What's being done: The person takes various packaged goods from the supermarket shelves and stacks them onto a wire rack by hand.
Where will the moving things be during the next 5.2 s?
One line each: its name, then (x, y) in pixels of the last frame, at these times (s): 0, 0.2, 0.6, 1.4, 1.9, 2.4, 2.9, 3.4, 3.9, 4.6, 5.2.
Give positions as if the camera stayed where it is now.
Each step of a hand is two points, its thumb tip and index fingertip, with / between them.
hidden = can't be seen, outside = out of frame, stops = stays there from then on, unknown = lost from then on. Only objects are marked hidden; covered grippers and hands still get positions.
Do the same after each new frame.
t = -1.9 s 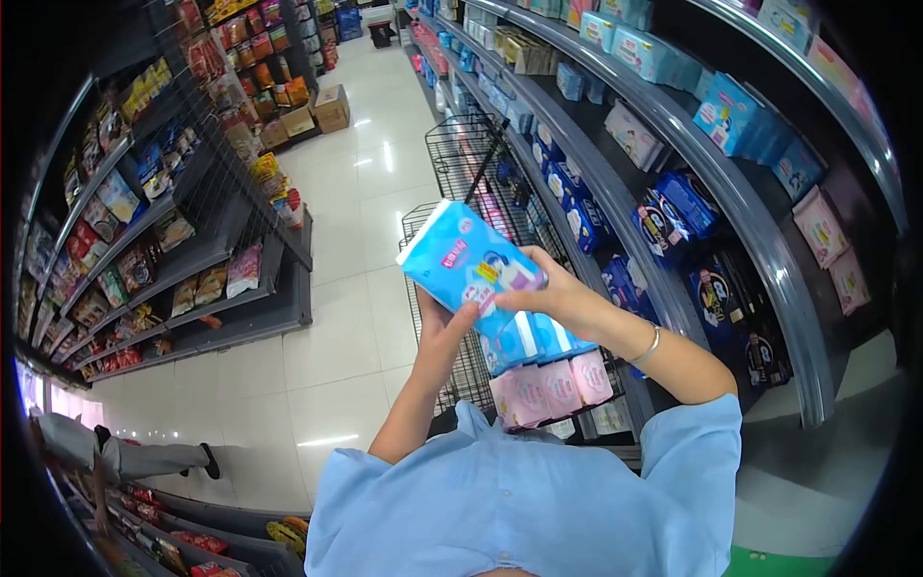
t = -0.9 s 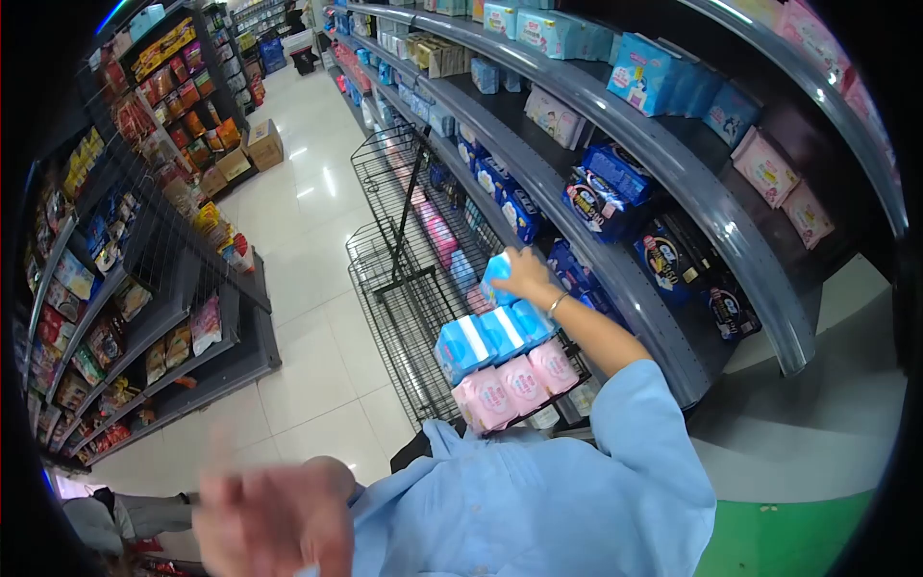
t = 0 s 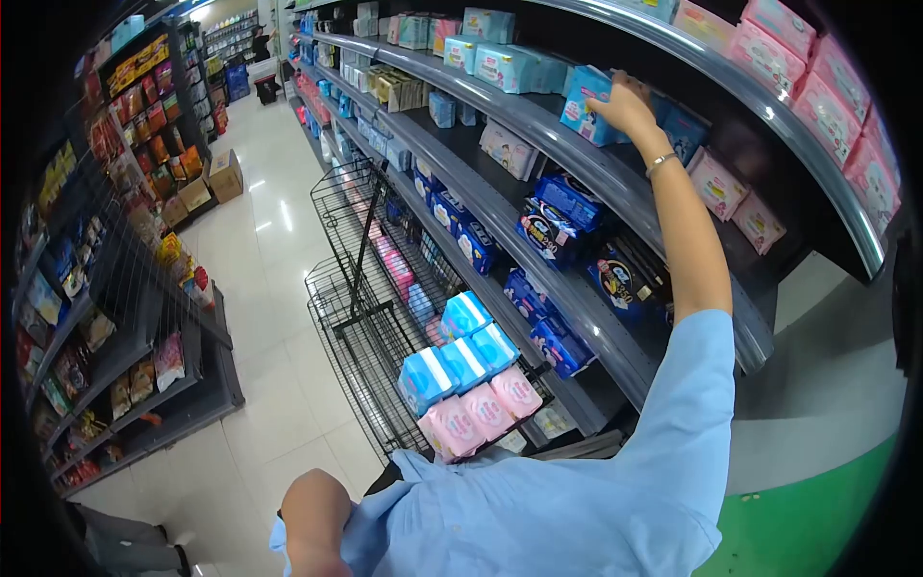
bright blue sanitary pad pack: (587, 105) (570, 87) (417, 254) (438, 325) stops
bright blue sanitary pad pack: hidden hidden (612, 108) (612, 108) (610, 106) (565, 64) (385, 326) (401, 342) stops
right hand: (590, 102)/(614, 73) (570, 98)/(583, 52) (415, 272)/(446, 216) (428, 263)/(432, 234) (607, 102)/(626, 75) (571, 76)/(555, 30) (378, 327)/(393, 282) (390, 347)/(399, 309) (377, 337)/(396, 306) (417, 341)/(416, 313) (354, 422)/(353, 412)

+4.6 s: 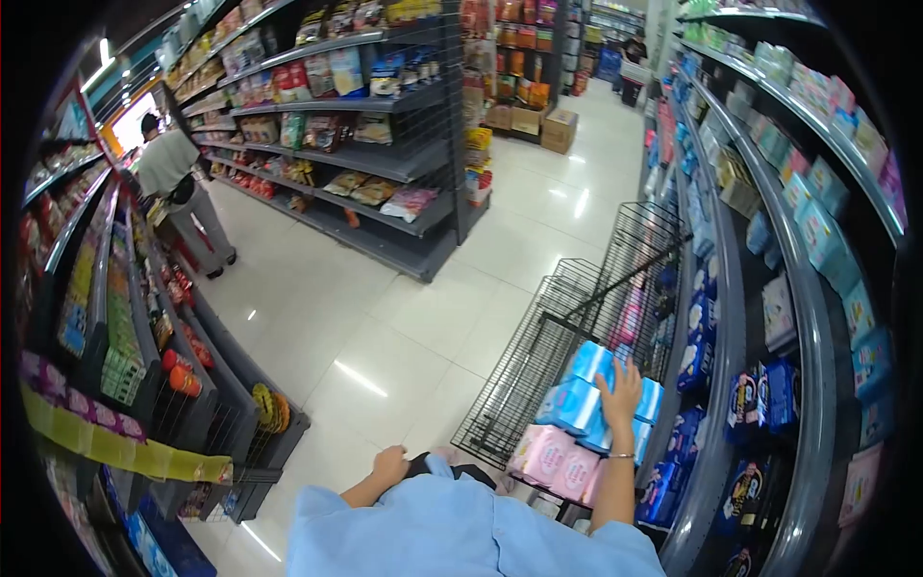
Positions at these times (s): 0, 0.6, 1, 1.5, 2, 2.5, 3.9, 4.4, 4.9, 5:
pale blue soft pack: (822, 238) (822, 238) (822, 238) (822, 238) (822, 238) (822, 238) (822, 238) (818, 227) (814, 223) (807, 198)
left hand: (406, 461)/(403, 452) (312, 457)/(312, 447) (302, 416)/(302, 417) (343, 394)/(343, 395) (422, 308)/(421, 308) (611, 264)/(625, 250) (625, 265)/(635, 262) stops
right hand: (597, 378)/(617, 360) (501, 373)/(509, 367) (336, 317)/(333, 306) (447, 337)/(446, 328) (559, 320)/(567, 315) (568, 313)/(585, 311) (734, 239)/(743, 231) (812, 237)/(831, 224) (814, 243)/(833, 225) (811, 221)/(822, 190)

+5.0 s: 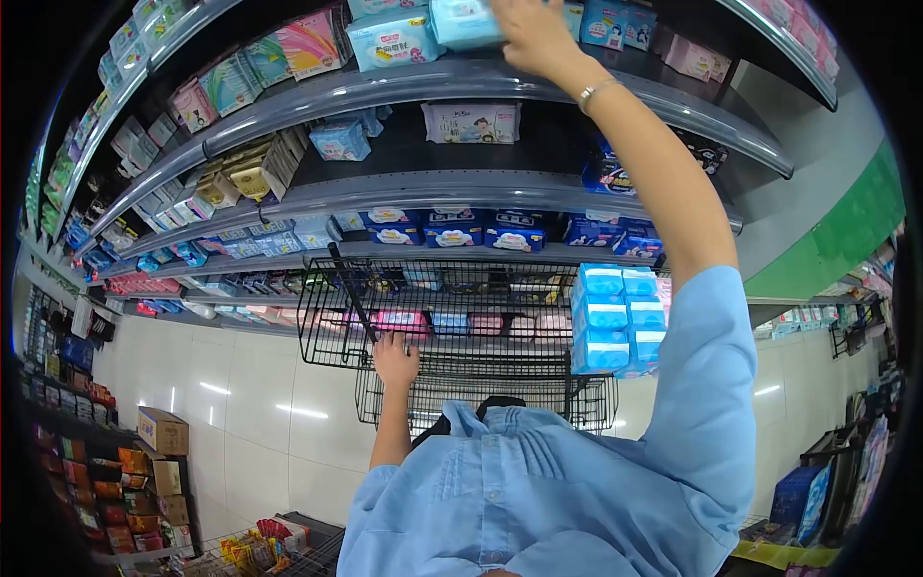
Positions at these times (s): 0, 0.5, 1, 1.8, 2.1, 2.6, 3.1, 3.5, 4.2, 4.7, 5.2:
pale blue soft pack: (470, 20) (512, 274) (544, 293) stops
pale blue soft pack: hidden hidden (480, 33) (477, 23) (479, 20) (570, 33) (544, 326) stops
right hand: (512, 33)/outside (523, 298)/(517, 252) (556, 309)/(548, 274) (483, 23)/outside (498, 32)/outside (566, 54)/outside (550, 347)/(550, 307) (552, 342)/(551, 305) (553, 341)/(533, 277) (562, 351)/(530, 290) (397, 10)/outside

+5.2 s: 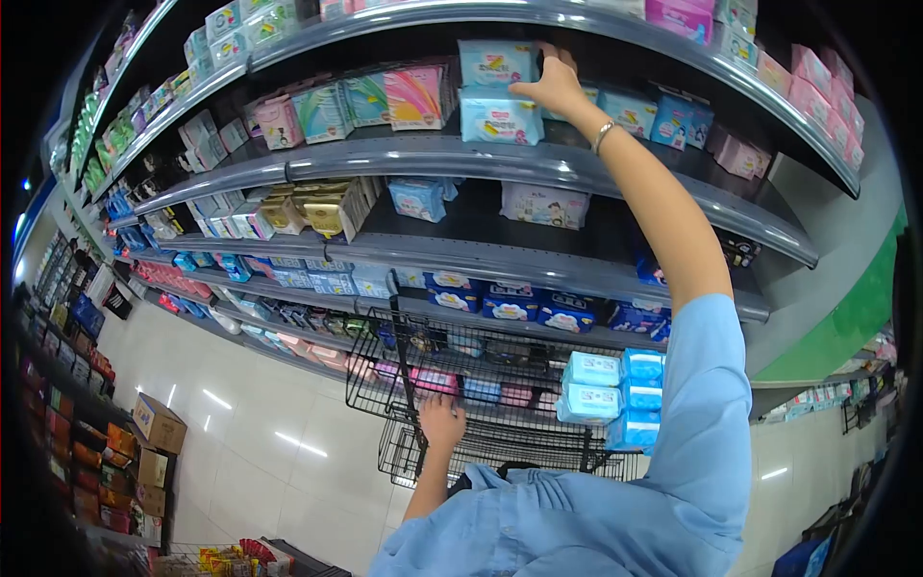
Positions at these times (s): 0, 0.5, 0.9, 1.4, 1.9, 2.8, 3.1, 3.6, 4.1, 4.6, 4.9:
pale blue soft pack: (498, 63) (490, 63) (478, 66) (521, 355) (531, 365) stops
pale blue soft pack: (500, 117) (500, 117) (500, 117) (500, 117) (500, 117) (483, 100) (493, 298) (531, 396) stops
pale blue soft pack: hidden hidden hidden hidden hidden hidden hidden (508, 112) (508, 112) (495, 98) (530, 180)
right hand: (510, 88)/(536, 43) (499, 86)/(516, 58) (502, 88)/(490, 39) (527, 379)/(525, 333) (534, 384)/(534, 345) (494, 118)/(488, 74) (519, 325)/(515, 263) (536, 417)/(531, 379) (539, 197)/(533, 175) (508, 118)/(510, 73) (535, 185)/(543, 131)

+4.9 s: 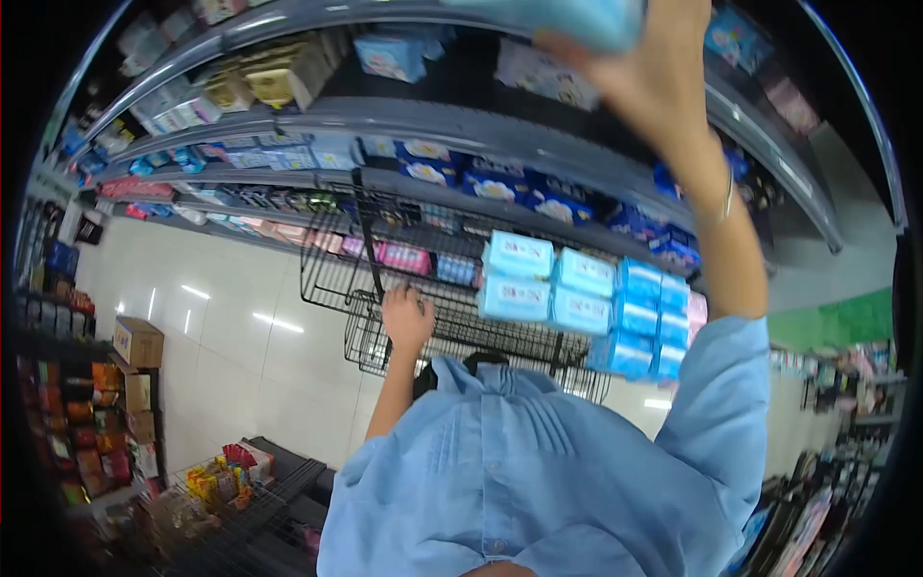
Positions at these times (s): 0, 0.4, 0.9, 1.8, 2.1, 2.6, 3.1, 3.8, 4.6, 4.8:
pale blue soft pack: (562, 17) (502, 334) stops
left hand: (425, 301)/(415, 292) (424, 300)/(417, 289) (425, 300)/(417, 290) (423, 303)/(417, 294) (424, 302)/(418, 293) (424, 301)/(418, 295) (424, 300)/(416, 292) (424, 303)/(418, 296) (325, 359)/(316, 336) (300, 369)/(288, 351)
right hand: (566, 32)/outside (513, 359)/(511, 309) (520, 356)/(516, 312) (518, 367)/(523, 327) (520, 362)/(526, 319) (508, 357)/(515, 313) (507, 364)/(517, 329) (532, 380)/(530, 362) (337, 37)/outside outside

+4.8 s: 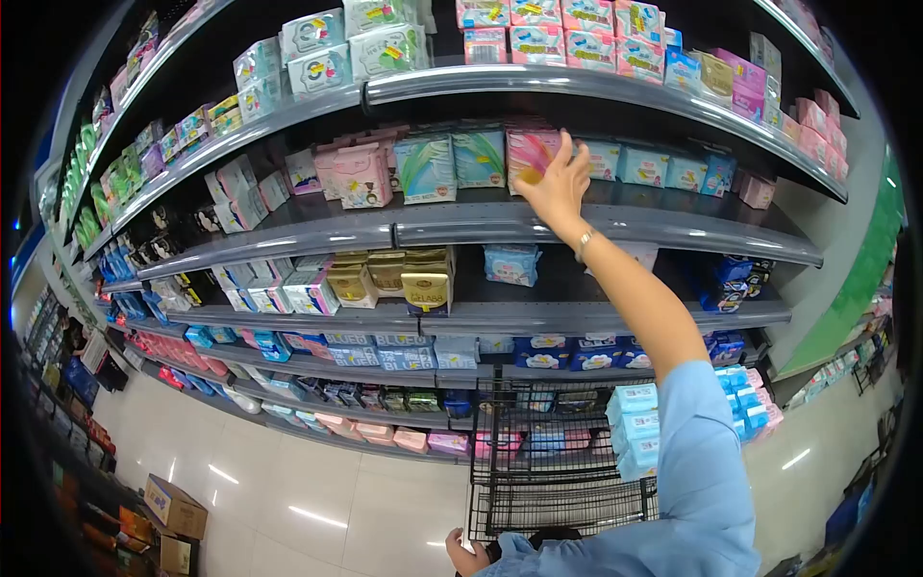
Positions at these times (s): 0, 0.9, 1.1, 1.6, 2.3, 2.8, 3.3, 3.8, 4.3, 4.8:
pink swirl-patterned pack: (532, 160) (598, 385) (590, 394) (597, 391) stops
pink swirl-patterned pack: hidden (527, 157) (527, 157) (527, 157) (527, 157) (527, 157) (527, 156) (621, 206) (595, 408) (592, 415)
left hand: (473, 543)/(457, 530) (542, 484)/(533, 459) (574, 449)/(555, 417) (566, 447)/(559, 423) (545, 452)/(545, 444) (547, 454)/(548, 447) (542, 453)/(539, 449) stops
right hand: (520, 179)/(566, 131) (589, 402)/(626, 351) (579, 409)/(611, 377) (581, 406)/(613, 383) (578, 395)/(609, 373) (556, 181)/(552, 163) (537, 157)/(540, 124) (648, 234)/(661, 200) (612, 412)/(610, 389) (608, 416)/(602, 397)

